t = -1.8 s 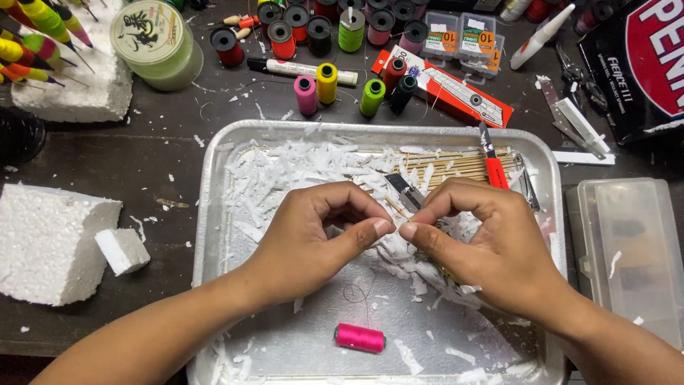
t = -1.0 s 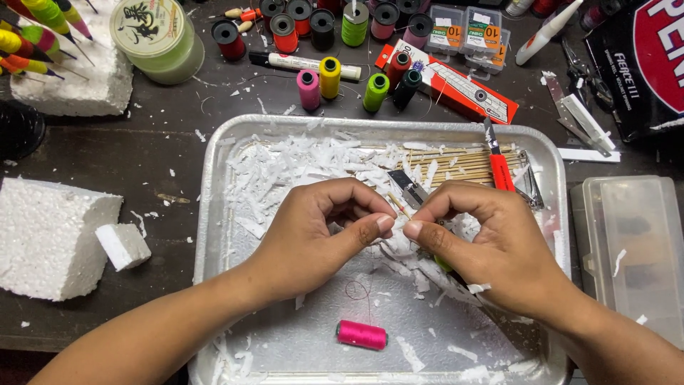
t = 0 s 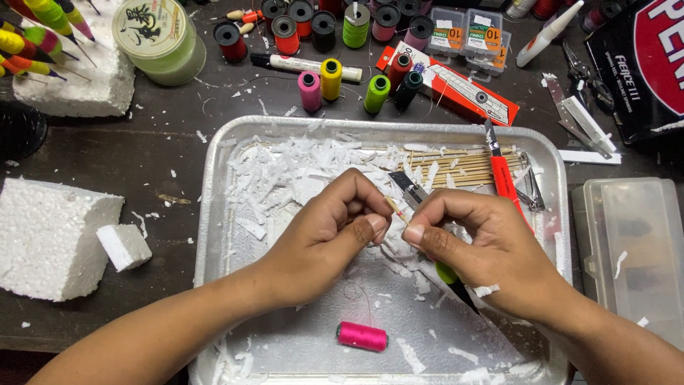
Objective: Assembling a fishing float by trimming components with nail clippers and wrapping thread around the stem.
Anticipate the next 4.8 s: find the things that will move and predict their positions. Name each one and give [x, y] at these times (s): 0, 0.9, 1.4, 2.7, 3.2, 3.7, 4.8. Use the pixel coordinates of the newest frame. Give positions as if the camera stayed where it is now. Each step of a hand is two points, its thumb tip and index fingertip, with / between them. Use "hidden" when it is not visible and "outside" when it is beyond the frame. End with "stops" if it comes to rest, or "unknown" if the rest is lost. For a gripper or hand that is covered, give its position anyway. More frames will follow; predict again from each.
green, pink and black fishing float: [442, 268] [430, 271] [430, 271] [426, 273] stops
left hand: [379, 221]/[384, 217] [388, 217]/[392, 219] [382, 215]/[392, 212] [379, 219]/[388, 201] [379, 219]/[388, 201] [379, 217]/[386, 203] [382, 215]/[387, 209]
right hand: [406, 229]/[415, 243] [397, 237]/[404, 239] [396, 241]/[408, 245] [397, 237]/[408, 251] [398, 237]/[408, 254] [401, 237]/[406, 255] [404, 234]/[396, 263]

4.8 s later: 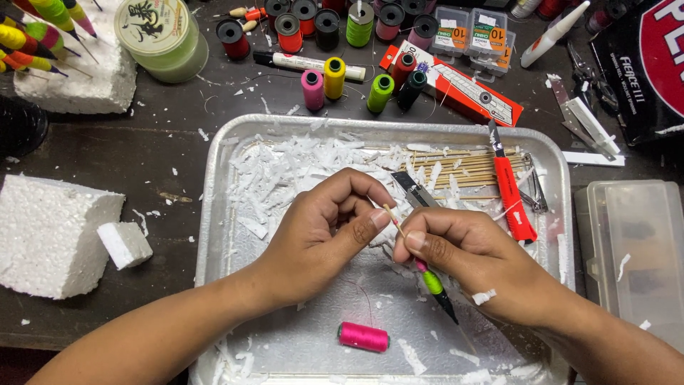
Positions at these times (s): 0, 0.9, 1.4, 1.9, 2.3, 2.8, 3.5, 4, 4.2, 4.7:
green, pink and black fishing float: [429, 278] [430, 281] [430, 279] [432, 277] [431, 277] [433, 279] [443, 275] [440, 273] [439, 275] [430, 284]
left hand: [386, 216]/[390, 209] [382, 220]/[390, 202] [386, 222]/[392, 203] [387, 223]/[392, 206] [389, 224]/[396, 209] [390, 223]/[389, 221] [388, 222]/[393, 217] [389, 221]/[394, 214] [389, 221]/[390, 220] [391, 222]/[393, 224]
right hand: [407, 235]/[399, 264] [399, 241]/[411, 255] [401, 237]/[411, 254] [404, 235]/[414, 256] [405, 234]/[404, 255] [406, 234]/[401, 256] [407, 234]/[408, 254] [411, 230]/[401, 255] [407, 235]/[402, 259] [397, 249]/[409, 252]

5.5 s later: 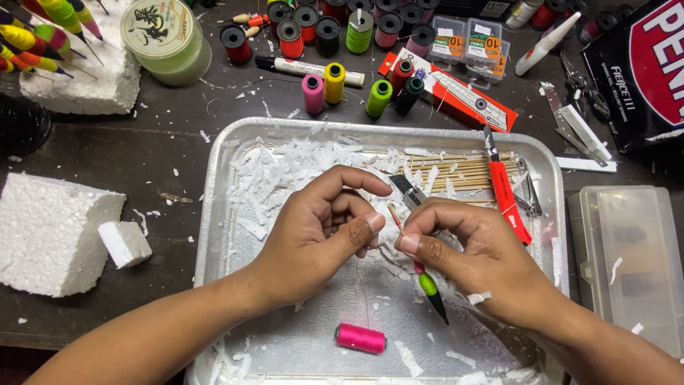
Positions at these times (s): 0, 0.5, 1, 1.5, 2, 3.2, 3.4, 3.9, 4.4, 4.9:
green, pink and black fishing float: [425, 280] [429, 280] [429, 281] [431, 280] [426, 283] [432, 281] [433, 282] [433, 292] [425, 293] [431, 320]
left hand: [381, 220]/[388, 196] [381, 221]/[386, 198] [382, 222]/[388, 201] [387, 223]/[388, 223] [384, 220]/[389, 204] [381, 218]/[387, 205] [387, 222]/[388, 212] [390, 235]/[388, 235] [394, 243]/[393, 245] [390, 242]/[389, 243]
right hand: [398, 238]/[406, 253] [402, 235]/[400, 254] [406, 232]/[394, 256] [403, 238]/[396, 256] [395, 247]/[404, 257] [404, 235]/[396, 256] [404, 235]/[395, 259] [404, 244]/[403, 248] [407, 247]/[413, 252] [466, 206]/[461, 199]

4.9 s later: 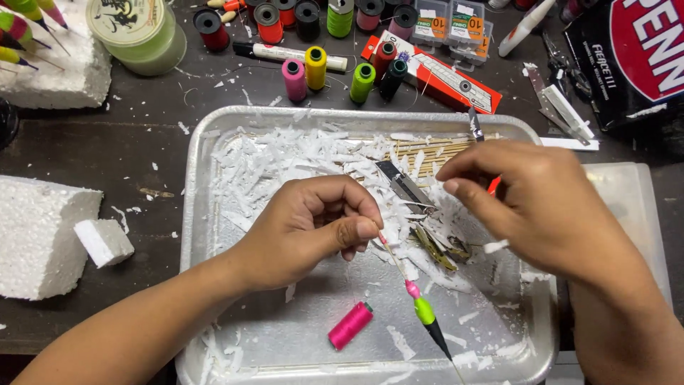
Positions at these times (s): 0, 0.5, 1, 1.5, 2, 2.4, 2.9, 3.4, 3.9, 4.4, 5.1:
green, pink and black fishing float: [419, 302] [416, 301] [416, 296] [414, 293] [413, 292] [413, 291] [411, 292] [404, 293] stops
metal nail clippers: [513, 174] [513, 174] [513, 174] [516, 179] [551, 151] [472, 217] [418, 230] [413, 238] [415, 241] [423, 247] [422, 239]
left hand: [376, 226]/[375, 228] [370, 223]/[370, 225] [368, 220]/[368, 220] [365, 217]/[367, 216] [366, 215]/[370, 213] [368, 213]/[370, 215] [365, 211]/[369, 212] [364, 212]/[368, 213] [365, 214]/[369, 212] [365, 214]/[369, 212] [368, 220]/[370, 218]
right hand: [452, 188]/[447, 181] [447, 239]/[458, 215] [422, 281]/[427, 261] [512, 189]/[511, 177] [546, 176]/[564, 161] [467, 242]/[480, 152] [436, 265]/[485, 193] [430, 268]/[469, 206] [434, 274]/[465, 224] [437, 278]/[474, 231] [439, 271]/[487, 205]

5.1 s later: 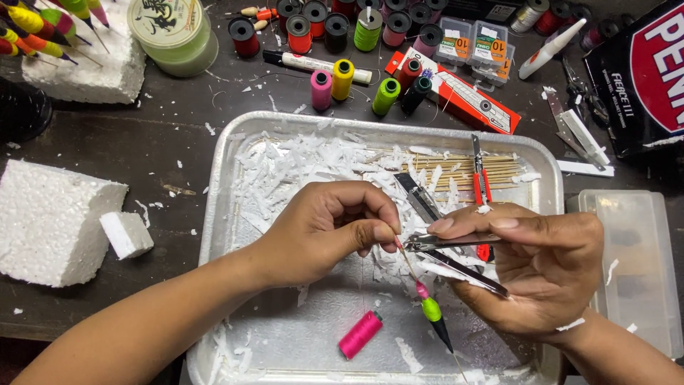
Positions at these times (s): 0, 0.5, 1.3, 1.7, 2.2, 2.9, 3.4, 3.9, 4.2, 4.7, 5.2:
green, pink and black fishing float: [427, 303] [424, 303] [426, 301] [426, 298] [428, 302] [437, 287] [407, 216] [409, 218] [408, 218] [441, 265] [442, 266]
metal nail clippers: [453, 253] [447, 255] [543, 204] [533, 214] [530, 209] [522, 195] stops
left hand: [393, 231]/[395, 230] [394, 229]/[395, 231] [390, 228]/[394, 229] [391, 228]/[395, 228] [394, 231]/[395, 230] [390, 216]/[385, 218] [383, 206]/[392, 201] [387, 210]/[388, 210] [386, 209]/[388, 209] [387, 208]/[388, 208] [384, 205]/[383, 205]
right hand: [461, 285]/[516, 225] [457, 286]/[490, 228] [513, 213]/[556, 148] [508, 227]/[519, 207] [506, 223]/[523, 226] [406, 251]/[416, 231] [404, 228]/[424, 237] [406, 231]/[430, 242] [406, 232]/[425, 243] [407, 229]/[418, 241] [412, 224]/[418, 244]

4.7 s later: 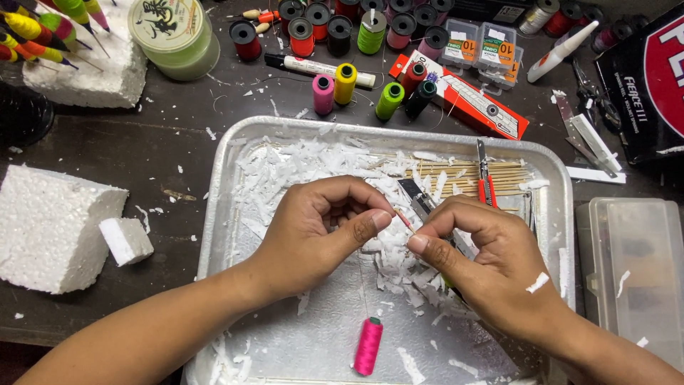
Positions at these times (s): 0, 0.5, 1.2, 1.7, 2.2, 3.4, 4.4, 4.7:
right hand: [410, 240]/[422, 252] [415, 235]/[421, 255] [418, 233]/[415, 260] [405, 247]/[406, 249] [410, 235]/[416, 243] [417, 232]/[420, 252] [420, 233]/[414, 258] [421, 232]/[413, 263]

